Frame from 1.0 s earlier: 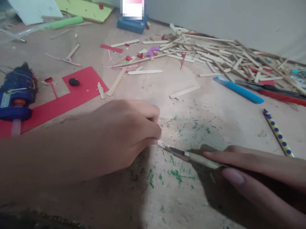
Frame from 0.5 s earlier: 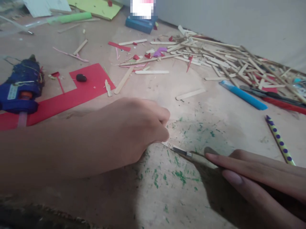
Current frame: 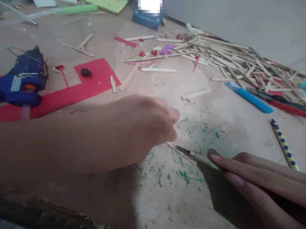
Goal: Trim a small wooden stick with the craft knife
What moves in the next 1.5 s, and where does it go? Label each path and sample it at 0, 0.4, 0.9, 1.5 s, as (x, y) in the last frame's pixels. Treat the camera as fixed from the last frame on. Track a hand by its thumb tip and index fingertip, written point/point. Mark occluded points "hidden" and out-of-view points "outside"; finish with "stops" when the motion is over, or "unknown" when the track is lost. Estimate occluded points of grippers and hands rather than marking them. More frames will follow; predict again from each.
left hand: (151, 128)/(162, 146) (156, 125)/(165, 145) (163, 126)/(158, 146) (156, 125)/(160, 147)

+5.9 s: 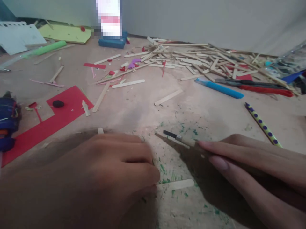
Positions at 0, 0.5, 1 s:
small wooden craft stick: (172, 186) (174, 187) outside
left hand: (162, 170)/(158, 190) (177, 205)/(175, 185) (158, 203)/(168, 190)

